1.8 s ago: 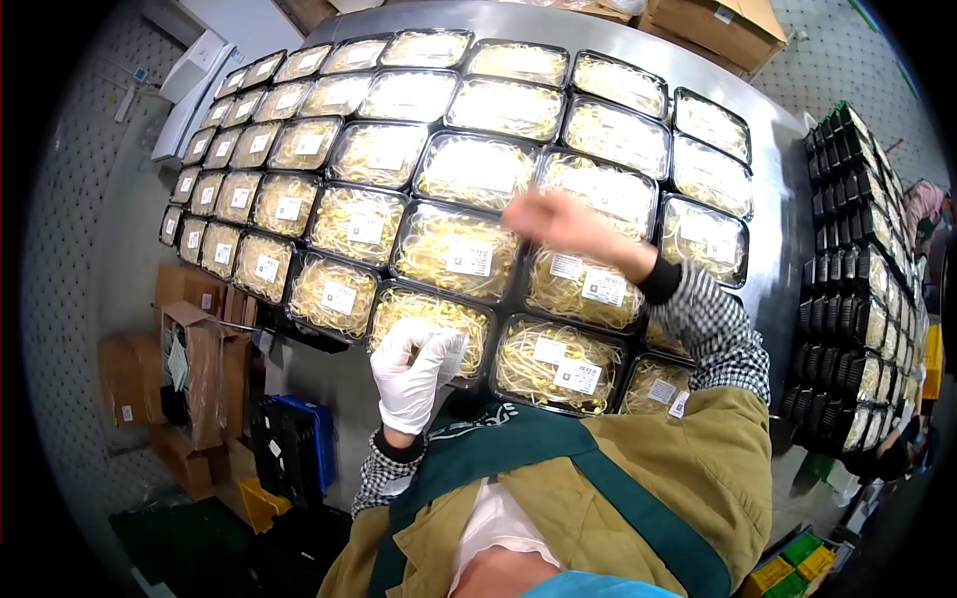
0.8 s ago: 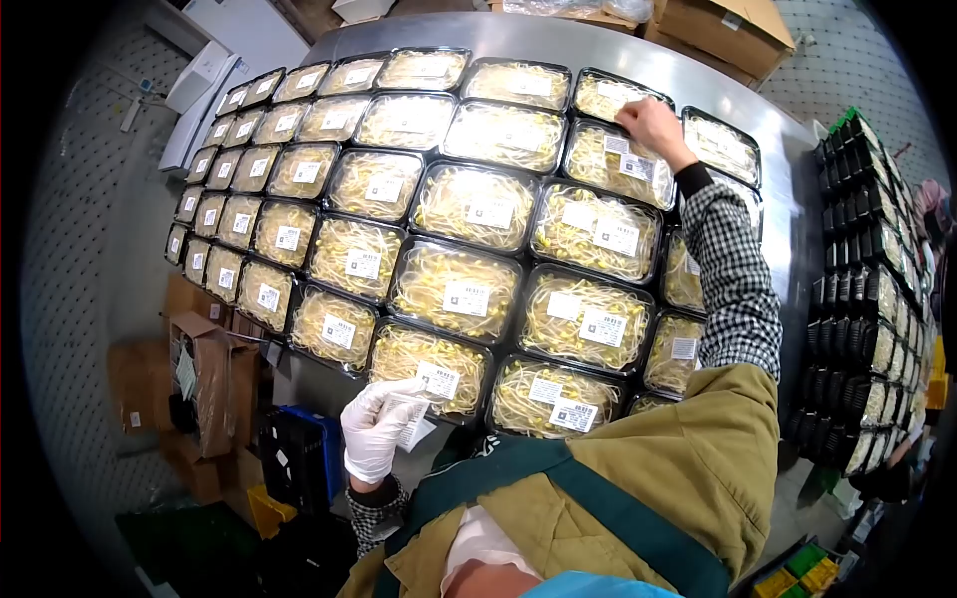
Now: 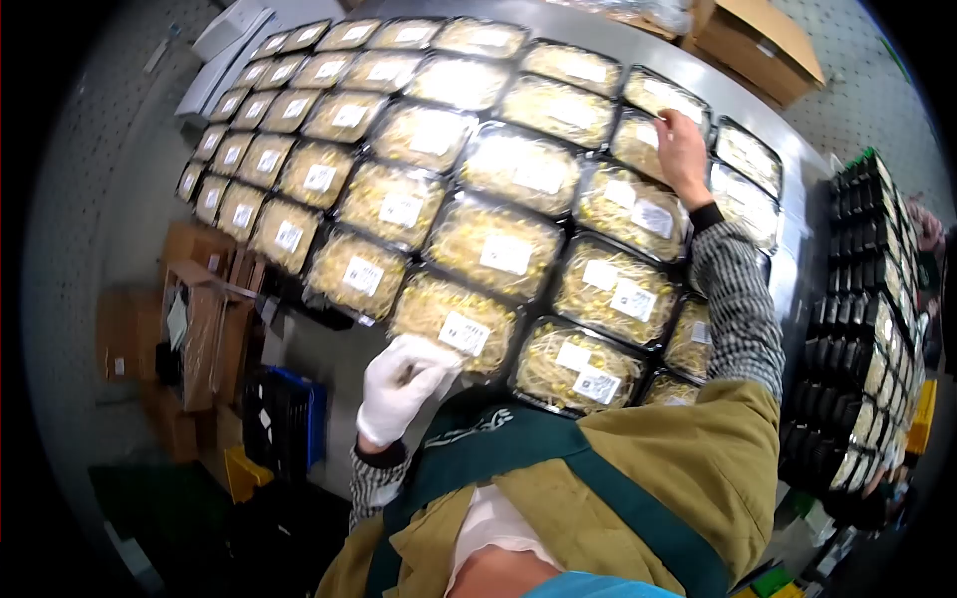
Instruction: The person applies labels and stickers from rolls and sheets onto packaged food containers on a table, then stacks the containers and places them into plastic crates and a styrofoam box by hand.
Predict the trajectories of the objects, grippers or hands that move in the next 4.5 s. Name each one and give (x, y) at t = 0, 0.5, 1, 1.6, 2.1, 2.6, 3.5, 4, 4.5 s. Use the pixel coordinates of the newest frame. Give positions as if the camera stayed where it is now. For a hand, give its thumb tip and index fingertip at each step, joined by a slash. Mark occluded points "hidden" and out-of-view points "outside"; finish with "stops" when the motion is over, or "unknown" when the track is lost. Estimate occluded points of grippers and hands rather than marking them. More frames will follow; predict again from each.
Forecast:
folded strip of white labels: (446, 377) (401, 387) (341, 394) (376, 381) (368, 399) (356, 361) (364, 334) (347, 308) (340, 306)
small white sticker: hidden (433, 360) (446, 295) (369, 367) (426, 313) stops
small white sticker: hidden hidden hidden hidden hidden hidden (434, 231) (470, 225) (470, 225)
left hand: (444, 368)/(448, 361) (402, 385)/(396, 384) (341, 387)/(352, 384) (379, 396)/(383, 390) (370, 399)/(376, 396) (355, 346)/(351, 355) (371, 313)/(375, 313) (350, 277)/(352, 277) (349, 289)/(358, 263)
right hand: (658, 119)/(663, 115) (434, 357)/(443, 357) (442, 295)/(452, 295) (363, 357)/(367, 364) (424, 310)/(435, 307) (365, 355)/(367, 352) (419, 240)/(423, 244) (458, 165)/(468, 163) (538, 85)/(556, 86)

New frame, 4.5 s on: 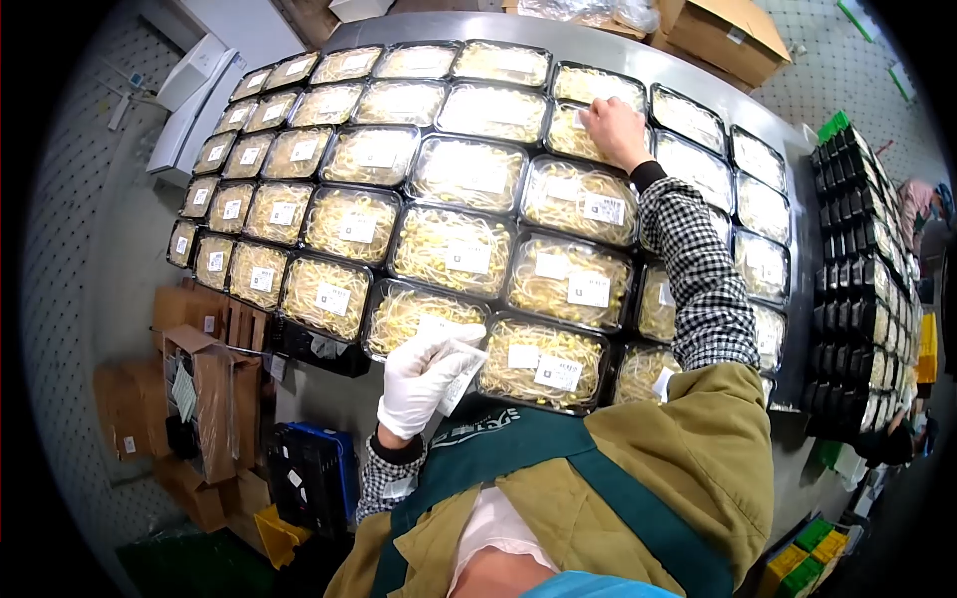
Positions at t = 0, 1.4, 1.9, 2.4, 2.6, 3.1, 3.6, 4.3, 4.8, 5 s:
folded strip of white labels: (461, 378) (414, 361) (312, 397) (319, 391) (301, 367) (327, 352) (325, 310) (302, 321) (318, 311) (308, 314)
small white sticker: hidden (432, 355) (403, 314) stops
small white sticker: hidden hidden hidden (409, 248) (432, 240) stops
small white sticker: hidden hidden hidden hidden hidden (410, 208) (430, 187) (454, 163) stops
small white sticker: hidden hidden hidden hidden hidden hidden hidden hidden (447, 76) (484, 53)
left hand: (468, 358)/(471, 328) (417, 349)/(403, 361) (311, 383)/(319, 373) (326, 375)/(333, 371) (308, 351)/(315, 341) (332, 334)/(340, 331) (322, 298)/(323, 303) (300, 315)/(306, 305) (319, 294)/(327, 295) (310, 299)/(314, 293)
right hand: (583, 114)/(596, 114) (424, 361)/(427, 357) (393, 313)/(402, 308) (412, 250)/(424, 251) (422, 239)/(442, 228) (408, 212)/(418, 215) (386, 201)/(391, 203) (472, 99)/(484, 86) (457, 73)/(461, 75) (484, 49)/(496, 46)

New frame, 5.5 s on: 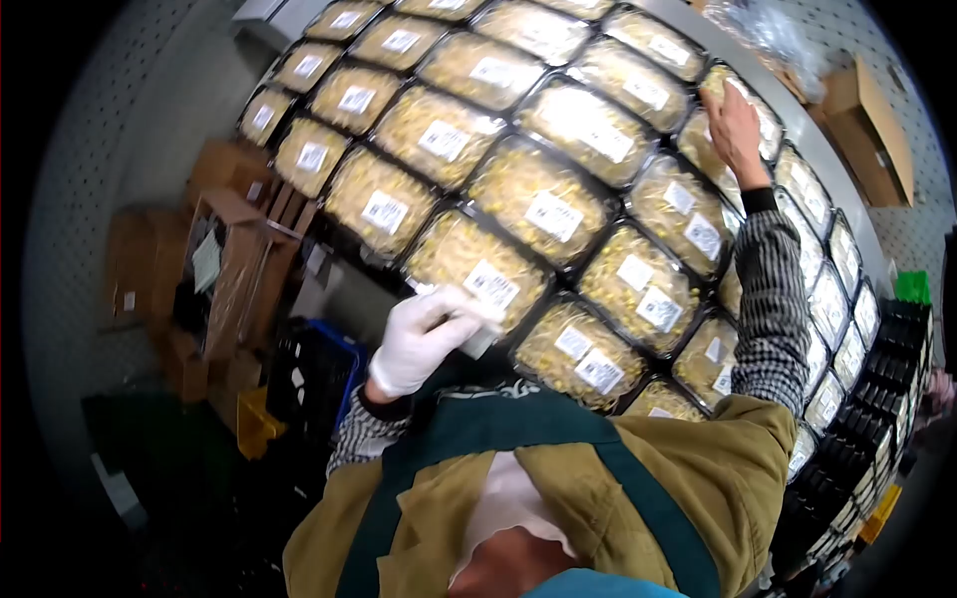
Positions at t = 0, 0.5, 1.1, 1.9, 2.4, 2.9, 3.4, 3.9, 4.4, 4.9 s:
folded strip of white labels: (481, 332) (403, 341) (362, 306) (388, 274) (380, 241) (369, 264) (410, 209) (367, 228) (366, 226) (268, 255)
small white sticker: hidden (474, 272) (455, 251) stops
small white sticker: hidden hidden hidden (463, 216) (521, 178) (521, 178) (521, 178) (521, 178) hidden hidden
small white sticker: hidden hidden hidden hidden hidden hidden hidden (640, 21) outside hidden
left hand: (473, 321)/(482, 319) (410, 330)/(405, 333) (366, 287)/(369, 295) (399, 256)/(402, 264) (383, 229)/(387, 225) (383, 243)/(394, 229) (421, 189)/(417, 196) (379, 229)/(383, 219) (364, 220)/(356, 228) (271, 246)/(280, 237)
right hand: (697, 95)/(719, 84) (477, 275)/(486, 278) (371, 300)/(376, 301) (454, 217)/(456, 221) (572, 99)/(593, 99) (623, 46)/(635, 55) (436, 184)/(433, 185) (638, 20)/(658, 25) (373, 195)/(385, 193) (348, 176)/(353, 170)

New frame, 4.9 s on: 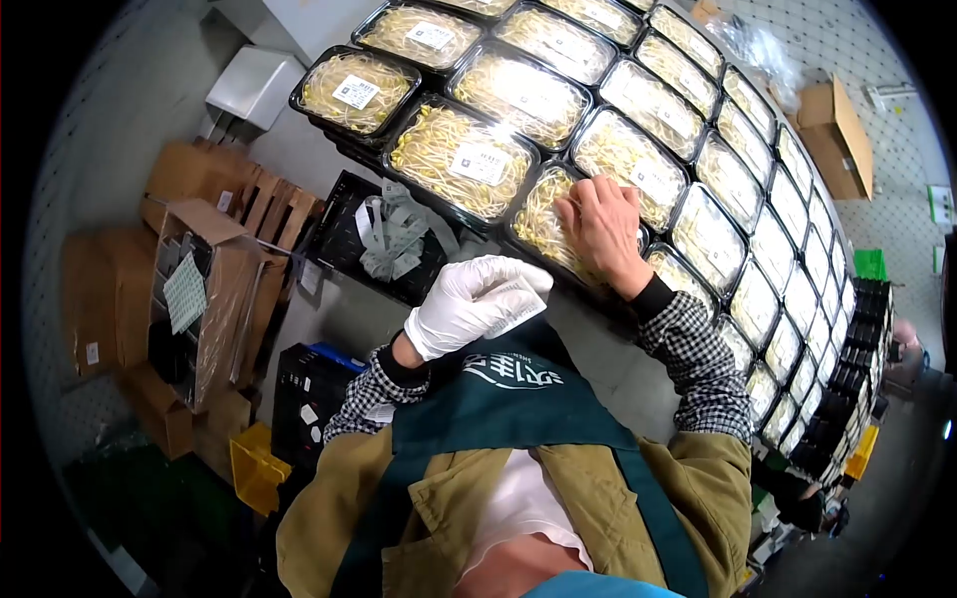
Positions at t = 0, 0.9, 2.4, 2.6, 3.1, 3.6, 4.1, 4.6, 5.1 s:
folded strip of white labels: (519, 312) (565, 239) (618, 170) (603, 160) (604, 207) (562, 181) (380, 224) (368, 240) (384, 232)
left hand: (529, 299)/(540, 286) (573, 217)/(576, 217) (614, 164)/(625, 159) (602, 139)/(594, 145) (611, 204)/(611, 192) (566, 168)/(545, 186) (388, 207)/(373, 223) (370, 229)/(375, 223) (391, 207)/(393, 211)
right hand: (565, 203)/(578, 199) (636, 136)/(652, 125) (674, 56)/(686, 58) (651, 80)/(638, 80) (688, 19)/(693, 24) (594, 122)/(584, 125) (400, 207)/(405, 206) (437, 127)/(454, 122) (434, 131)/(453, 127)

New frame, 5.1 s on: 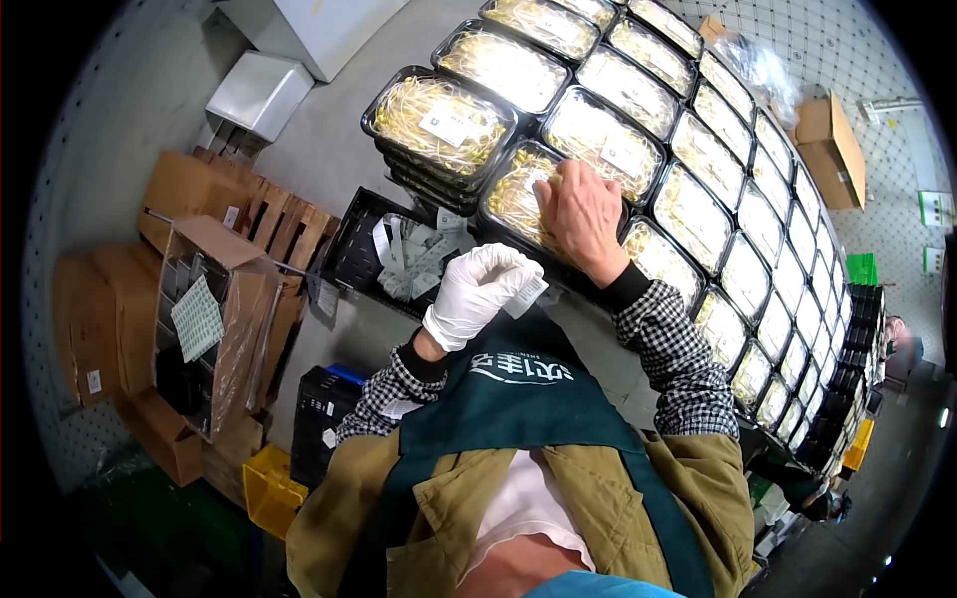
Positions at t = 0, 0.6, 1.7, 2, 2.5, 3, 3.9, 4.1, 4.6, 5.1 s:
folded strip of white labels: (522, 295) (533, 303) (583, 210) (577, 188) (584, 155) (626, 179) (587, 177) (593, 142) (613, 208) (592, 170)
small white sticker: hidden hidden hidden hidden (582, 124) (644, 41) hidden hidden hidden hidden
left hand: (529, 269)/(529, 273) (536, 292)/(538, 281) (587, 179)/(589, 173) (571, 155)/(571, 162) (581, 135)/(571, 146) (620, 168)/(619, 164) (585, 150)/(573, 160) (590, 123)/(577, 138) (604, 200)/(588, 187) (587, 136)/(581, 150)
right hand: (543, 183)/(562, 181) (610, 117)/(620, 122) (619, 71)/(634, 70) (616, 129)/(597, 135) (609, 128)/(602, 132) (647, 38)/(658, 38) (630, 48)/(625, 61) (640, 100)/(619, 109) (671, 2)/(671, 10) (623, 23)/(618, 26)

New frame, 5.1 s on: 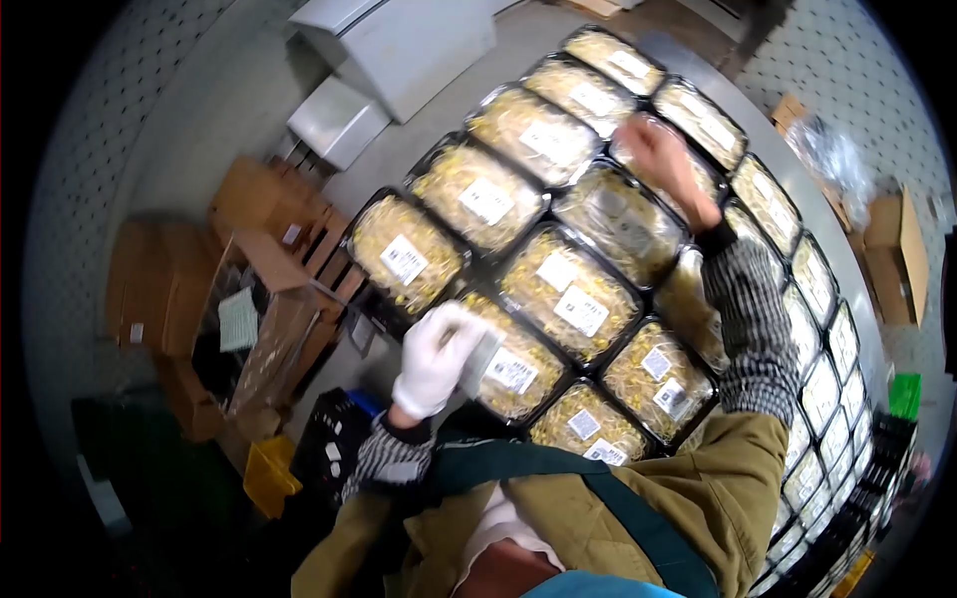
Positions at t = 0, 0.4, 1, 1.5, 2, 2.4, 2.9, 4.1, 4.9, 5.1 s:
folded strip of white labels: (478, 359) (430, 390) (406, 358) (435, 339) (397, 375) (430, 371) (402, 372) (367, 386) (354, 395) (370, 375)
small white sticker: hidden (571, 106) (613, 47) hidden hidden hidden hidden hidden hidden hidden
small white sticker: hidden hidden hidden (498, 163) (573, 77) (592, 81) (567, 76) hidden hidden hidden
left hand: (483, 321)/(476, 334) (440, 372)/(442, 366) (403, 360)/(403, 353) (445, 318)/(447, 329) (399, 363)/(401, 358) (425, 357)/(430, 354) (400, 358)/(403, 350) (363, 363)/(372, 356) (355, 373)/(363, 358) (362, 349)/(370, 350)
right hand: (615, 138)/(617, 137) (584, 106)/(584, 119) (625, 44)/(636, 40) (515, 174)/(514, 176) (578, 73)/(589, 66) (593, 67)/(597, 68) (572, 67)/(587, 71) (534, 102)/(544, 98) (455, 168)/(477, 164) (403, 248)/(423, 247)

